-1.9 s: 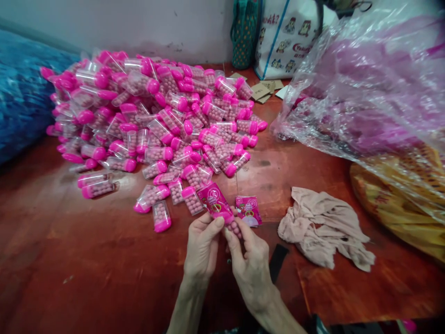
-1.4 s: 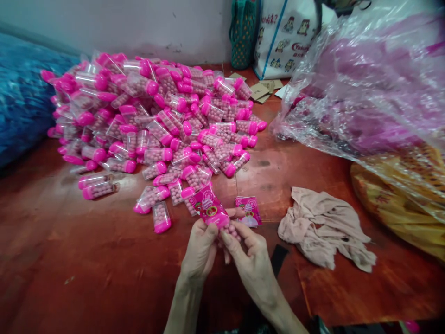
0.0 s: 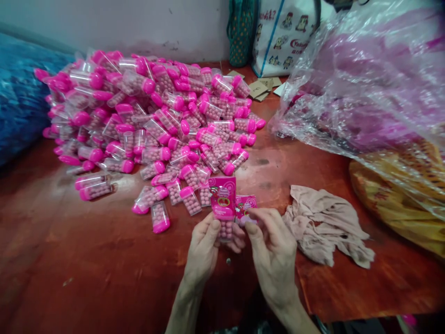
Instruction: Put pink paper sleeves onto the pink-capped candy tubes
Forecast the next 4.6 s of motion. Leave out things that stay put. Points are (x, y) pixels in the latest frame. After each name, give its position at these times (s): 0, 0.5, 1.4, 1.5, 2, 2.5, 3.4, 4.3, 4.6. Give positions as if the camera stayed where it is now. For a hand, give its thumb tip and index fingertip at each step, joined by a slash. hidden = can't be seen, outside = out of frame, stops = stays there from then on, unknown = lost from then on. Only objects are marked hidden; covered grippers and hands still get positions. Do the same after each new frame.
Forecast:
pink-capped candy tube: (225, 225) (238, 227) (244, 228) (245, 227) (244, 217) (238, 218) (247, 219) stops
pink printed sleeve: (222, 198) (249, 201) (264, 206) (267, 205) (260, 196) (257, 200) (268, 199) (266, 201) (259, 193)
left hand: (222, 220)/(232, 219) (237, 222)/(243, 227) (253, 238)/(254, 235) (251, 237)/(255, 233) (245, 224)/(247, 214) (241, 224)/(240, 212) (248, 226)/(244, 207) (249, 227)/(245, 215) (235, 225)/(241, 215)
right hand: (246, 222)/(241, 213) (243, 221)/(237, 219) (250, 215)/(249, 215) (253, 213)/(252, 213) (250, 215)/(245, 213) (246, 218)/(241, 219) (258, 214)/(250, 216) (252, 216)/(247, 214) (252, 220)/(240, 219)

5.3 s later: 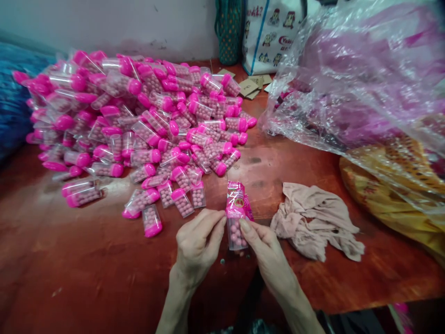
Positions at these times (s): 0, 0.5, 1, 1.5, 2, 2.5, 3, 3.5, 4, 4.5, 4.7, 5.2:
pink-capped candy tube: (236, 229) (233, 229) (234, 230) (236, 227) (228, 227) (236, 229) (231, 228) (239, 228) (225, 233) (239, 223) (230, 218) (247, 227)
pink printed sleeve: (236, 199) (233, 199) (230, 201) (231, 198) (218, 202) (226, 203) (222, 200) (226, 202) (216, 210) (238, 199) (226, 197) (264, 208)
left hand: (223, 224)/(232, 218) (221, 220)/(226, 224) (220, 224)/(226, 227) (221, 223)/(226, 224) (219, 213)/(223, 223) (227, 217)/(242, 215) (218, 212)/(232, 213) (225, 220)/(238, 217) (231, 224)/(241, 225) (238, 230)/(248, 221) (231, 220)/(239, 216) (246, 232)/(242, 218)
right hand: (243, 223)/(229, 230) (238, 223)/(226, 231) (239, 225)/(230, 237) (243, 221)/(234, 231) (226, 233)/(221, 244) (232, 234)/(230, 248) (232, 231)/(227, 249) (234, 232)/(233, 251) (220, 239)/(216, 253) (234, 228)/(227, 239) (241, 230)/(235, 237) (250, 216)/(250, 219)

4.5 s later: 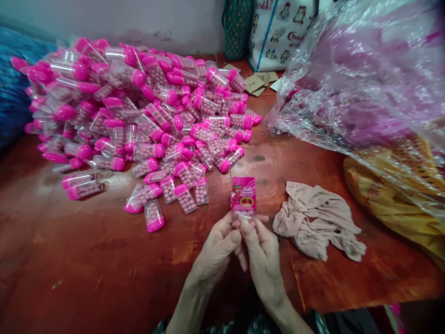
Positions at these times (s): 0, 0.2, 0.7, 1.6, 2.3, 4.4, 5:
pink-capped candy tube: (244, 220) (235, 215) (251, 225) (250, 226) (244, 229) hidden hidden
pink printed sleeve: (243, 197) (231, 193) (269, 206) (262, 211) (240, 215) hidden hidden
left hand: (243, 228)/(253, 219) (236, 217)/(244, 213) (251, 229)/(246, 215) (246, 228)/(247, 210) (240, 215)/(253, 215) (165, 260)/(162, 243) (298, 231)/(304, 231)
right hand: (239, 225)/(231, 236) (245, 228)/(239, 234) (255, 213)/(254, 217) (245, 219)/(246, 229) (240, 245)/(235, 233) (308, 244)/(304, 226) (311, 229)/(302, 228)

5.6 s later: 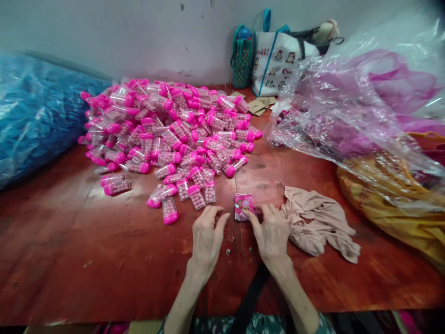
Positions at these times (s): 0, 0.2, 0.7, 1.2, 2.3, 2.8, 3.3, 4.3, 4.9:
pink printed sleeve: (244, 207) (244, 206) (246, 206) (261, 202) (228, 217) (227, 218) (225, 222) (221, 229) (176, 216)
left hand: (225, 214)/(226, 212) (239, 216)/(240, 214) (240, 213)/(240, 210) (239, 209)/(237, 206) (235, 212)/(232, 215) (231, 211)/(229, 211) (228, 209)/(224, 214) (217, 210)/(220, 217) (165, 209)/(162, 208)
right hand: (251, 210)/(255, 214) (247, 210)/(252, 212) (253, 206)/(255, 214) (264, 205)/(262, 205) (238, 221)/(235, 232) (232, 224)/(232, 227) (233, 219)/(229, 229) (226, 224)/(223, 233) (191, 205)/(196, 191)

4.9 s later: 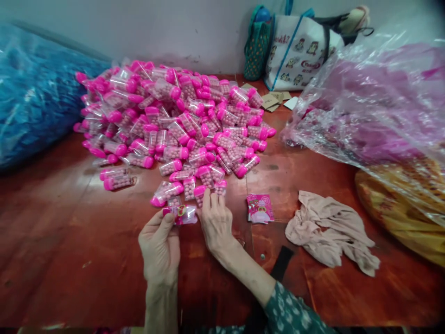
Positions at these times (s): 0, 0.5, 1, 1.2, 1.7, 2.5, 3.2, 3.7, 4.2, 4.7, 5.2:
pink-capped candy tube: (202, 197) (230, 230) (236, 231) (237, 232) (244, 228) (252, 232) (244, 225) (239, 219) (246, 221) stops
pink printed sleeve: (181, 215) (194, 218) (212, 218) (215, 219) (218, 217) (225, 218) (221, 211) (218, 202) (229, 198) (232, 198) (235, 193)
left hand: (174, 212)/(169, 210) (183, 209)/(182, 209) (201, 207)/(202, 206) (208, 207)/(210, 206) (222, 216)/(219, 210) (225, 213)/(230, 206) (228, 212)/(220, 202) (228, 210)/(232, 203) (239, 214)/(241, 214) (241, 215)/(245, 212) (247, 215)/(250, 208)
right hand: (199, 206)/(204, 191) (225, 239)/(226, 220) (232, 240)/(228, 223) (235, 240)/(229, 225) (243, 237)/(237, 221) (251, 243)/(241, 225) (246, 230)/(238, 218) (241, 229)/(235, 210) (247, 232)/(246, 208) (249, 228)/(248, 207) (257, 223)/(255, 203)

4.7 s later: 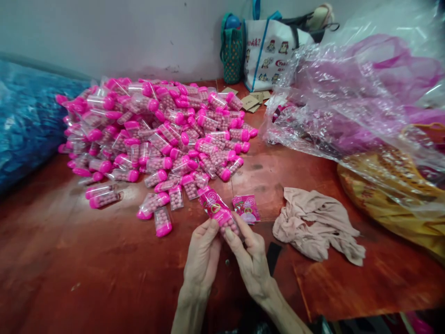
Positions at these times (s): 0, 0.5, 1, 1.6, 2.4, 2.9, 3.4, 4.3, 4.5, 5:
pink-capped candy tube: (229, 225) (226, 224) (232, 230) (231, 225) (237, 227) (236, 226) (243, 228) (234, 220) (235, 221) (244, 224)
pink printed sleeve: (213, 204) (215, 200) (233, 205) (237, 201) (249, 204) (245, 205) (261, 204) (243, 199) (241, 200) (251, 202)
left hand: (222, 221)/(226, 217) (227, 220)/(230, 213) (230, 225)/(230, 220) (234, 228)/(231, 217) (239, 229)/(232, 217) (237, 228)/(234, 222) (247, 232)/(243, 223) (237, 224)/(234, 214) (234, 220)/(234, 214) (247, 228)/(241, 219)
right hand: (230, 233)/(230, 212) (238, 227)/(237, 207) (238, 222)/(231, 229) (240, 222)/(232, 231) (240, 220)/(238, 219) (238, 223)/(234, 221) (250, 217)/(248, 219) (244, 219)/(240, 233) (242, 218)/(238, 228) (244, 215)/(241, 220)

